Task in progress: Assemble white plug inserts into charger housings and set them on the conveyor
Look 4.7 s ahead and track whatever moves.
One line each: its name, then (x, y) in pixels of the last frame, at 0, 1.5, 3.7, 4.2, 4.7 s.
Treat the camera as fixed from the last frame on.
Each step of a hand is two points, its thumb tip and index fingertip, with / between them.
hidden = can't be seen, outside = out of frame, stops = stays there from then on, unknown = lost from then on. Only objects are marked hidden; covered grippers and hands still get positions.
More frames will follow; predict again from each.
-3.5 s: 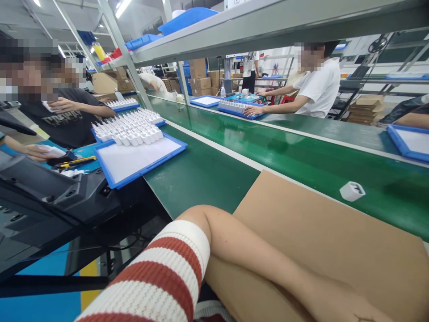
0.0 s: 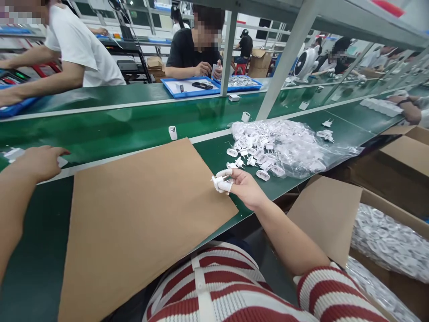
white charger housing: hidden (182, 183) (100, 154) stops
white plug insert: (219, 182) (195, 180) (92, 149) stops
white charger housing: (173, 132) (173, 132) (40, 169) (168, 185) (165, 190)
white plug insert: hidden hidden hidden (208, 187) (180, 182)
right hand: (217, 187)/(218, 177) (203, 182)/(192, 182) unknown

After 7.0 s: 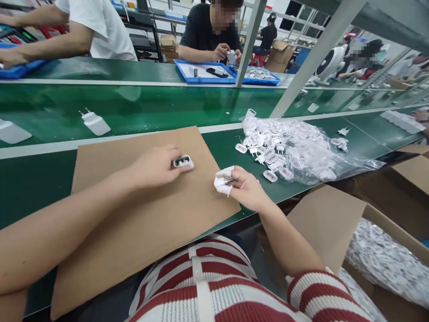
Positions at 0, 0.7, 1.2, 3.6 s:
white charger housing: (182, 163) (181, 172) (186, 172) outside
white plug insert: (221, 182) (201, 168) (201, 168) outside
white charger housing: (251, 114) (251, 114) (251, 114) (199, 156)
left hand: (189, 166)/(181, 164) (197, 177)/(196, 176) (196, 177)/(195, 169) (197, 164)/(193, 161)
right hand: (219, 186)/(216, 182) (207, 172)/(194, 171) (206, 172)/(195, 172) (233, 177)/(232, 171)

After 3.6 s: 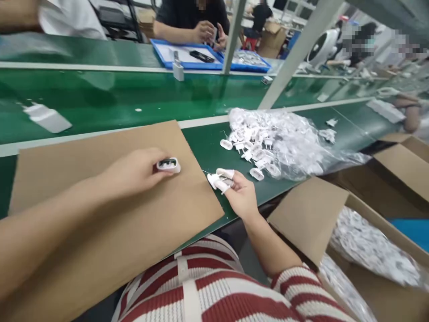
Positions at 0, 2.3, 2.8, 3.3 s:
white charger housing: (168, 165) (51, 116) outside outside
white plug insert: (214, 181) (40, 106) outside outside
left hand: (175, 168)/(171, 164) (83, 102)/(71, 101) (108, 127)/(98, 110) (112, 132)/(111, 118)
right hand: (215, 183)/(215, 174) (264, 163)/(265, 158) unknown

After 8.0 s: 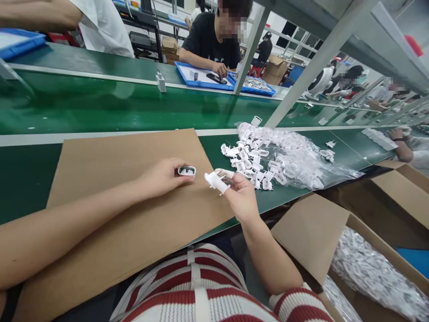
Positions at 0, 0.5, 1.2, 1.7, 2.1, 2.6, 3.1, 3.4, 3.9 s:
white charger housing: (187, 171) (174, 171) (181, 169) (188, 171) (181, 167) (147, 174) (84, 121) (15, 115) (15, 115)
white plug insert: (213, 180) (175, 168) (185, 164) (193, 166) (177, 156) (124, 161) (75, 114) outside outside
left hand: (194, 177)/(193, 170) (194, 178)/(197, 170) (196, 178)/(197, 174) (195, 178)/(185, 180) (190, 169)/(189, 170) (186, 163)/(185, 167) (124, 127)/(113, 123) (149, 131)/(131, 113) (183, 161)/(180, 148)
right hand: (213, 181)/(214, 173) (206, 178)/(197, 176) (207, 177)/(195, 174) (205, 177)/(194, 170) (200, 171)/(198, 153) (193, 182)/(200, 161) (204, 181)/(216, 173) (202, 186)/(207, 179) (194, 187)/(190, 178)

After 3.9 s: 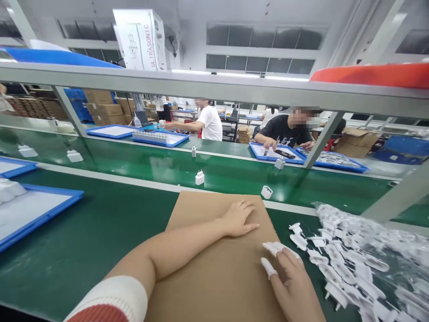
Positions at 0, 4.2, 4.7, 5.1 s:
white plug insert: hidden hidden (296, 249) (293, 239)
right hand: (272, 266)/(266, 251) (290, 255)/(295, 249) (303, 265)/(292, 252) (300, 250)/(291, 247)

